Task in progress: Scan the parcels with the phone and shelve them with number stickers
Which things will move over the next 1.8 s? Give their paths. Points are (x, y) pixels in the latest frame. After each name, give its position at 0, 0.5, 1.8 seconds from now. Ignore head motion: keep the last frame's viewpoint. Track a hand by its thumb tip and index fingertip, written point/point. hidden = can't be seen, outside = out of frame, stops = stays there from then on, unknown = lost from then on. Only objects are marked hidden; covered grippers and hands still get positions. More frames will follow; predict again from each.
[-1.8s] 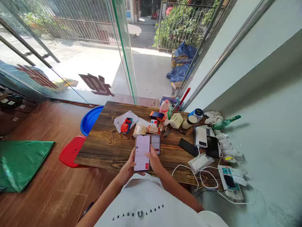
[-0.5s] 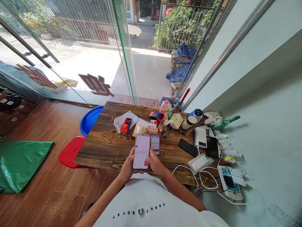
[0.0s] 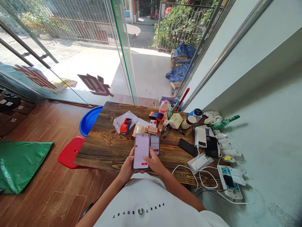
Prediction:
smartphone in a pale case: (142, 152) (142, 152) (163, 156)
left hand: (136, 156)/(137, 144) (137, 156)/(137, 144) (154, 171)/(159, 158)
right hand: (143, 157)/(142, 146) (141, 163)/(142, 148) (173, 165)/(154, 147)

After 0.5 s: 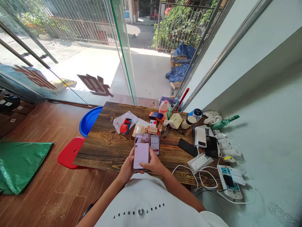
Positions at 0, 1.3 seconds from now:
smartphone in a pale case: (142, 152) (163, 156)
left hand: (137, 156)/(137, 144) (154, 171)/(159, 158)
right hand: (141, 163)/(142, 148) (173, 165)/(154, 147)

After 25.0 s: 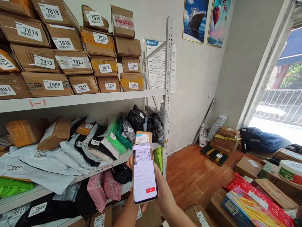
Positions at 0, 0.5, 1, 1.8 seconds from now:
smartphone in a pale case: (144, 173) (148, 171) (160, 169) (206, 178)
small cardboard parcel with a white and blue label: hidden hidden (144, 148) (158, 150)
right hand: (159, 168)/(146, 158) (152, 193)/(150, 159) (161, 187)/(163, 160) (210, 197)/(209, 173)

